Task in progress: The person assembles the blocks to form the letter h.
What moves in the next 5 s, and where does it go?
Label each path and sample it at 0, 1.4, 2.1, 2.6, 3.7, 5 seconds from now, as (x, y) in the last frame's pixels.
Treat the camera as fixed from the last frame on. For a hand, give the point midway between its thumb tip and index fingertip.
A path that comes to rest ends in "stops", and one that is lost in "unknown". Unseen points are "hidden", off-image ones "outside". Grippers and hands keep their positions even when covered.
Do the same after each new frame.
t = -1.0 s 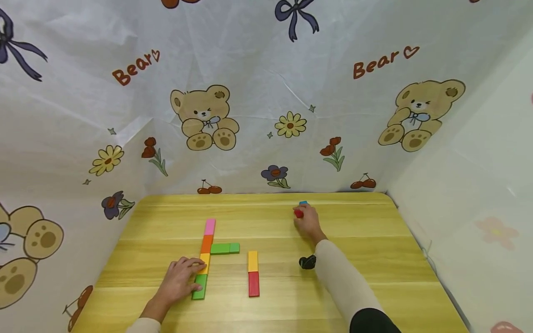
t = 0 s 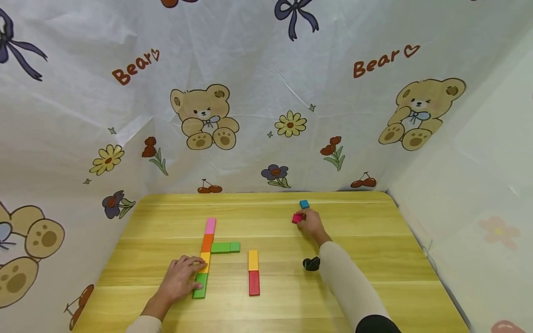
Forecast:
magenta square block: (297, 218) (266, 236) (250, 240) (245, 244) stops
right hand: (301, 220) (268, 239) (252, 245) (246, 248) (247, 249) (285, 220)

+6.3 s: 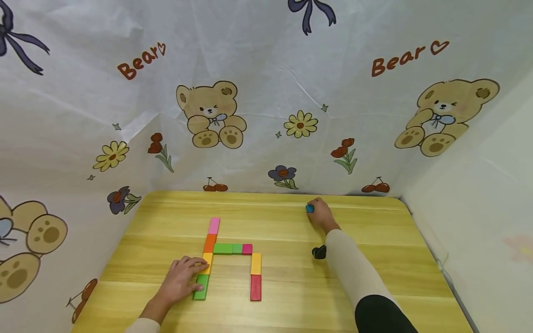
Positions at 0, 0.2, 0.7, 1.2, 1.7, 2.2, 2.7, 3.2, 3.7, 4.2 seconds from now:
blue square block: (310, 208) (310, 210) (308, 215) (303, 225) (291, 234) (276, 240) (265, 245) (260, 246) stops
right hand: (312, 210) (312, 211) (311, 216) (304, 227) (291, 236) (276, 243) (265, 247) (262, 249) stops

